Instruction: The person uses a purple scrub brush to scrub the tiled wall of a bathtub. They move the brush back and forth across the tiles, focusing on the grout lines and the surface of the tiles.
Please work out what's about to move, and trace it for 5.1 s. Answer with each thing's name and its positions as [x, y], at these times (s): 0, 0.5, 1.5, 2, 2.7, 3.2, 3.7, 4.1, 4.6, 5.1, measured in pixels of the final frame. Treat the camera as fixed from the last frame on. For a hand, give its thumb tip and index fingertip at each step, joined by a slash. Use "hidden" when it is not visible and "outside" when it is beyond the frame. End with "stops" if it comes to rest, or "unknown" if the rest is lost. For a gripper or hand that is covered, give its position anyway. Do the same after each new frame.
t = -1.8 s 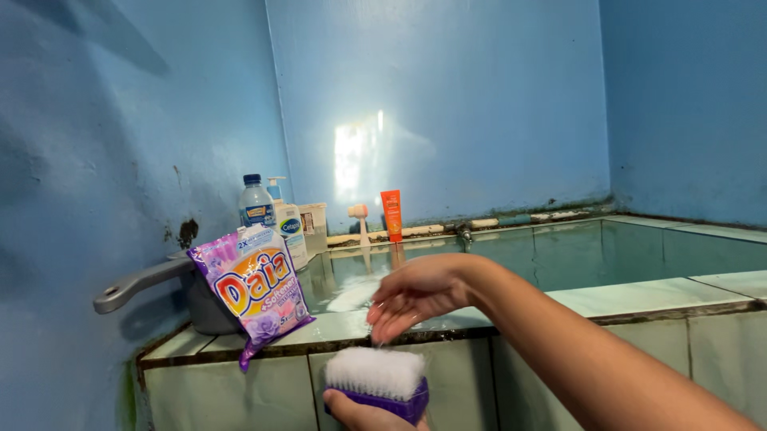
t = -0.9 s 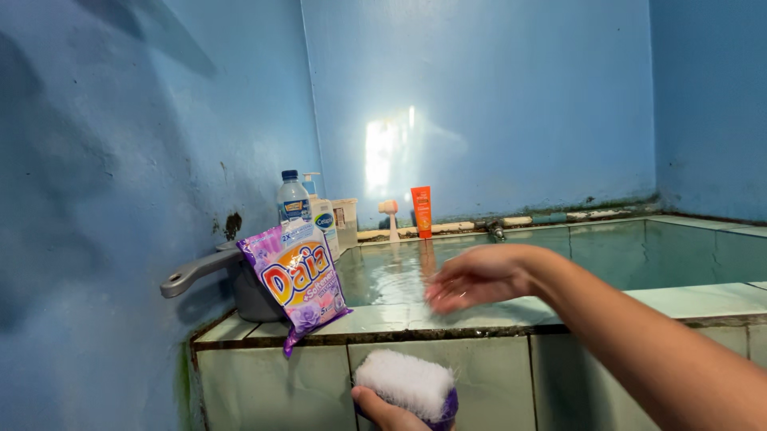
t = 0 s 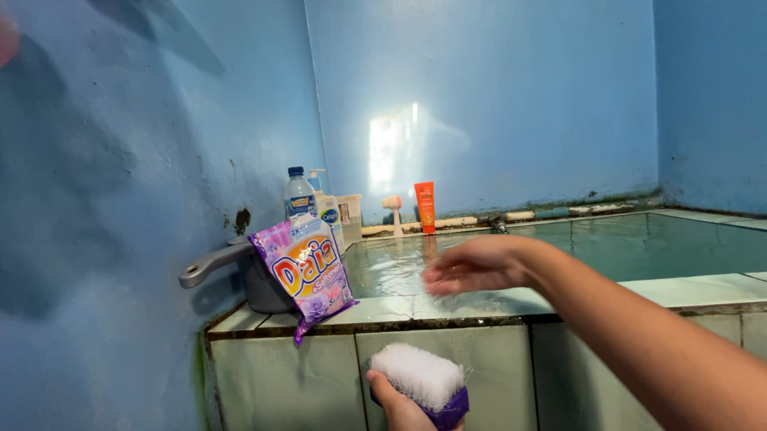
purple scrub brush with white bristles: [419, 383] [389, 388] [310, 417] outside outside [290, 425] [292, 424] [295, 423] [291, 429] outside
purple Daia detergent packet: [306, 273] [306, 273] [306, 273] [295, 267] [326, 272] [310, 296] [328, 294] [342, 293] [358, 304] [386, 293]
left hand: [372, 376]/[407, 349] [340, 382]/[378, 357] [259, 407]/[291, 407] [227, 421]/[272, 410] [236, 427]/[281, 409] outside/[279, 398] [222, 430]/[277, 399] [228, 426]/[280, 396] [227, 430]/[277, 395] outside/[285, 398]
right hand: [441, 264]/[436, 279] [461, 262]/[472, 272] [354, 370]/[357, 374] [276, 325]/[339, 279] [322, 318]/[349, 303] [300, 341]/[310, 330] [325, 342]/[332, 329] [343, 347]/[341, 328] [368, 367]/[356, 350] [397, 383]/[389, 329]

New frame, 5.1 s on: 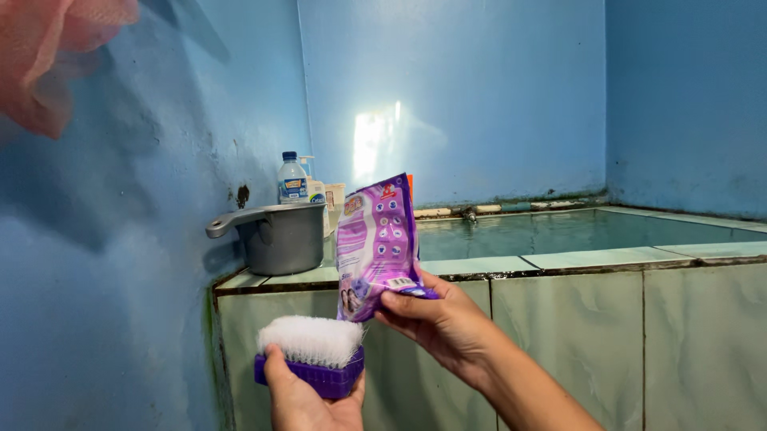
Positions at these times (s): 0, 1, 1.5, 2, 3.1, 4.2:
purple scrub brush with white bristles: [310, 352] [338, 376] [344, 380] [332, 363] [340, 373] [329, 370]
purple Daia detergent packet: [378, 249] [372, 281] [360, 294] [362, 282] [337, 285] [358, 285]
left hand: [268, 347]/[298, 330] [298, 366]/[326, 353] [300, 374]/[326, 353] [288, 363]/[314, 340] [297, 369]/[320, 348] [287, 371]/[312, 344]
right hand: [387, 295]/[380, 270] [418, 282]/[406, 289] [391, 283]/[386, 294] [385, 266]/[393, 260] [358, 267]/[378, 233] [389, 264]/[407, 233]

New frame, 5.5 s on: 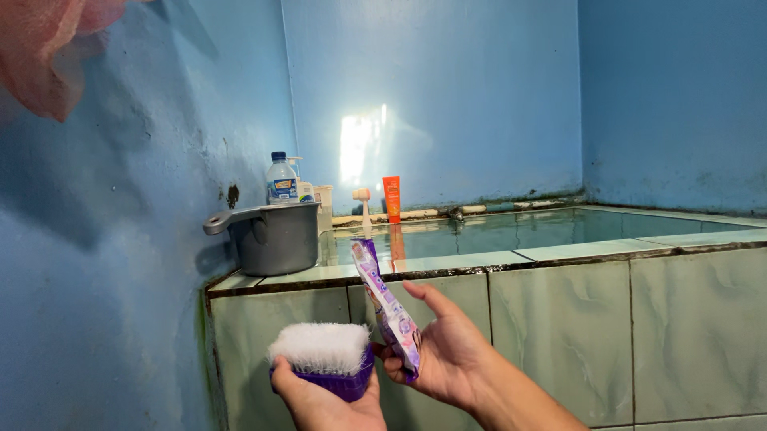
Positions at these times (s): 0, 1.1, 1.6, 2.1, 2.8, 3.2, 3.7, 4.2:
purple scrub brush with white bristles: [321, 357] [296, 366] [383, 310] [481, 288] [608, 278] [662, 271] [689, 265] [696, 255]
purple Daia detergent packet: [387, 309] [327, 207] [392, 206] [513, 210] [664, 205] [693, 198] [722, 199] [741, 200]
left hand: [278, 359]/[307, 332] [241, 359]/[270, 339] [347, 307]/[365, 294] [453, 284]/[458, 273] [580, 275]/[587, 267] [636, 263]/[632, 276] [669, 257]/[665, 276] [675, 248]/[669, 267]
right hand: [411, 289]/[386, 322] [330, 239]/[343, 239] [399, 228]/[398, 231] [513, 231]/[507, 230] [654, 227]/[643, 219] [689, 225]/[707, 211] [716, 224]/[744, 217] [735, 225]/outside

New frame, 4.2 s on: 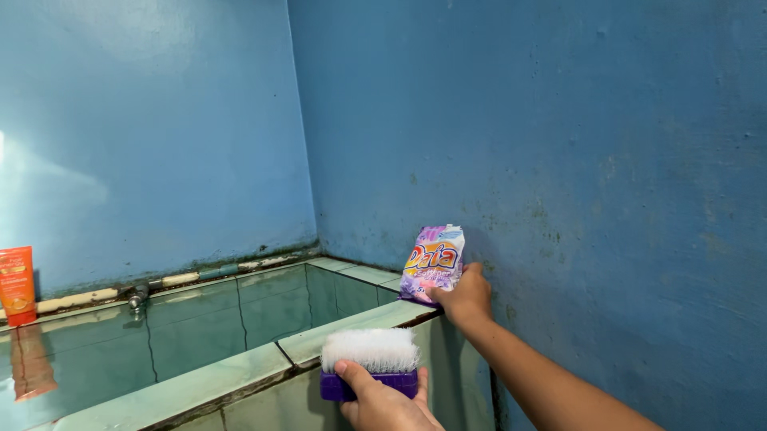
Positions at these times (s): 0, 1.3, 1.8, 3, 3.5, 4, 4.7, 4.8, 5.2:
purple scrub brush with white bristles: [370, 363] outside outside outside outside outside hidden hidden hidden
purple Daia detergent packet: [433, 263] [459, 266] [459, 266] [459, 266] hidden hidden hidden hidden hidden
left hand: [336, 365]/[350, 377] outside outside outside unknown
right hand: [430, 293]/[462, 273] [258, 368]/[242, 392] outside outside outside unknown

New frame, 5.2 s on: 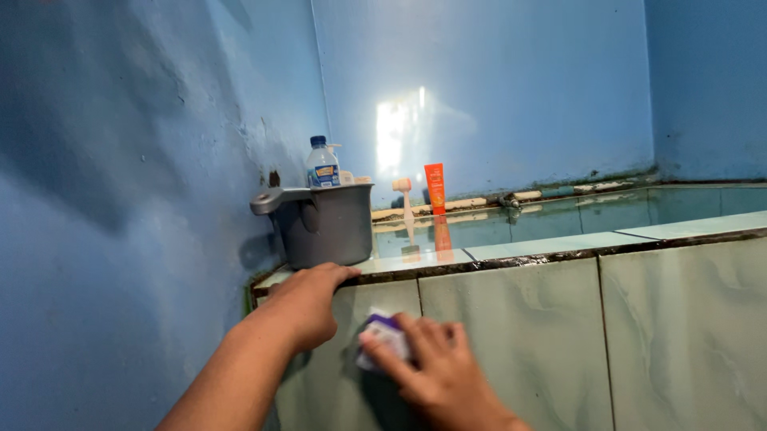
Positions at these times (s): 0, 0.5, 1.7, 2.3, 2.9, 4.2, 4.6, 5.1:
purple scrub brush with white bristles: [383, 341] [378, 338] [323, 327] [361, 305] [335, 327] [295, 340] [307, 357] outside
left hand: [319, 317]/[355, 274] [314, 317]/[356, 278] [286, 302]/[318, 277] [268, 310]/[315, 280] [259, 312]/[279, 293] [277, 312]/[277, 311] [277, 300]/[282, 300] [273, 302]/[277, 302]
right hand: [396, 366]/[364, 323] [398, 387]/[363, 330] [350, 367]/[317, 317] [378, 340]/[344, 296] [354, 349]/[305, 321] [318, 365]/[273, 353] [337, 369]/[281, 367] outside

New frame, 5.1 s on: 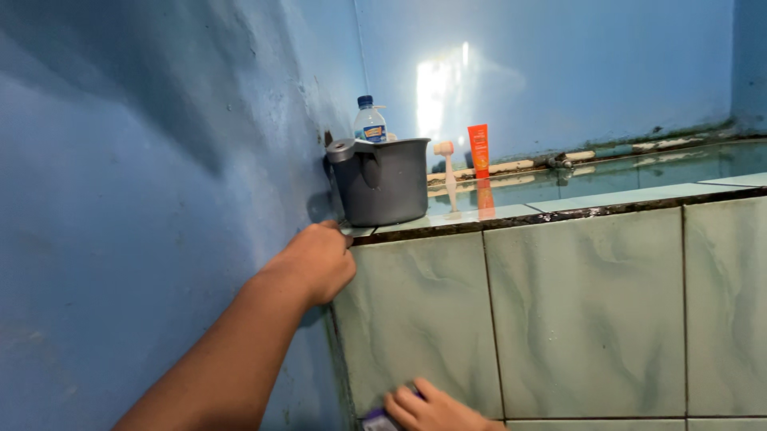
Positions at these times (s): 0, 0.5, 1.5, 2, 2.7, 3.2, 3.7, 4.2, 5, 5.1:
purple scrub brush with white bristles: [381, 421] [372, 424] [361, 345] [362, 410] [359, 367] [374, 420] [367, 412] [379, 296] [427, 368] [450, 357]
right hand: [400, 415]/[381, 402] [379, 412]/[347, 405] [382, 364]/[345, 349] [378, 414]/[341, 403] [382, 380]/[344, 368] [377, 416]/[362, 402] [375, 419]/[353, 407] [405, 312]/[364, 293] [450, 384]/[399, 372] [473, 369]/[422, 357]

